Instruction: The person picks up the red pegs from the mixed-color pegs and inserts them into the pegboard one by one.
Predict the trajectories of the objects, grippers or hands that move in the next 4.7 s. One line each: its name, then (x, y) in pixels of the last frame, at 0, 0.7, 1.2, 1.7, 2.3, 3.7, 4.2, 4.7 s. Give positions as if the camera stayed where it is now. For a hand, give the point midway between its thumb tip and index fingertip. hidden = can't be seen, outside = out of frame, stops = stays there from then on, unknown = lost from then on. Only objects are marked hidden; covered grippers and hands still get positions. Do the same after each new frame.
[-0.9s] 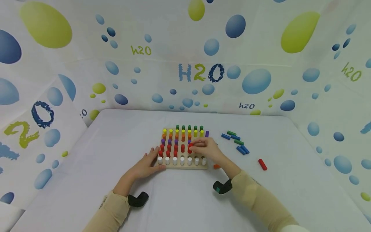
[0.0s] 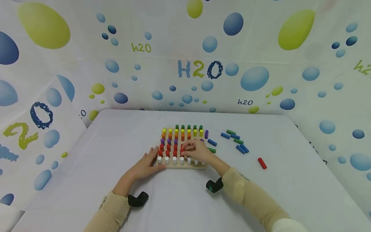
right hand: (178, 151) (179, 151) (181, 151) (191, 147) (209, 146) (254, 152) (257, 153) (255, 158)

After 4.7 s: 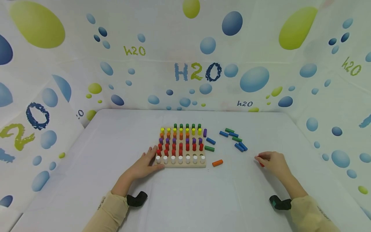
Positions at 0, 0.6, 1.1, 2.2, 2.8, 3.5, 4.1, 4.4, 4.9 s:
red wooden peg: (261, 162) (260, 160) (259, 158) (252, 148) (235, 144) (214, 144) (196, 145) (190, 147) (188, 150)
right hand: (252, 157) (253, 161) (251, 160) (248, 144) (231, 140) (210, 140) (193, 142) (186, 145) (182, 148)

